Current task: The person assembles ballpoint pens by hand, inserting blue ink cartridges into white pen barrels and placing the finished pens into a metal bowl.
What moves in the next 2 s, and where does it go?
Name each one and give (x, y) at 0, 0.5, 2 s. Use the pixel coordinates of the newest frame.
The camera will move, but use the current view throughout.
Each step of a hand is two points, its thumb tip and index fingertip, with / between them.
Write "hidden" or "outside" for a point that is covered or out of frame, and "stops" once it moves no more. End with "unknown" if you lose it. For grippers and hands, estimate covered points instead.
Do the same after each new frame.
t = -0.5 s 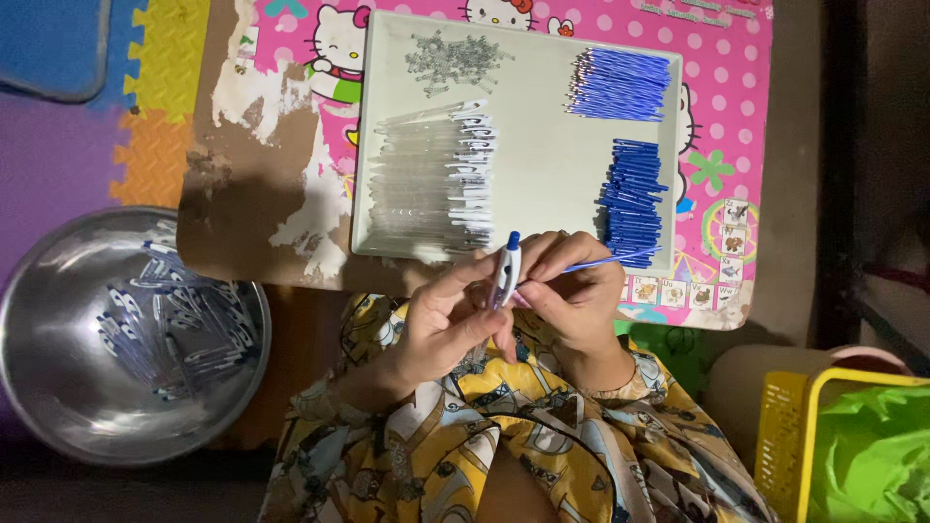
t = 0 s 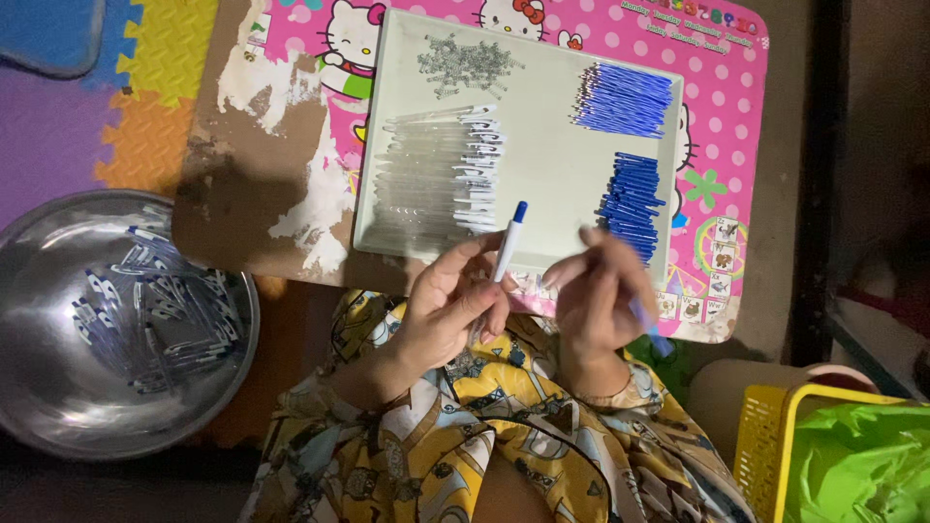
white and clear pen barrel: (498, 270) (508, 282) (533, 292)
thin blue ink cartridge: (647, 324) (609, 222) (638, 269)
blue pen plunger: (520, 212) (554, 224) hidden
left hand: (491, 291)/(504, 241) (502, 290)/(528, 270) (524, 293)/(530, 285)
right hand: (592, 272)/(609, 253) (570, 196)/(551, 217) (591, 259)/(584, 235)

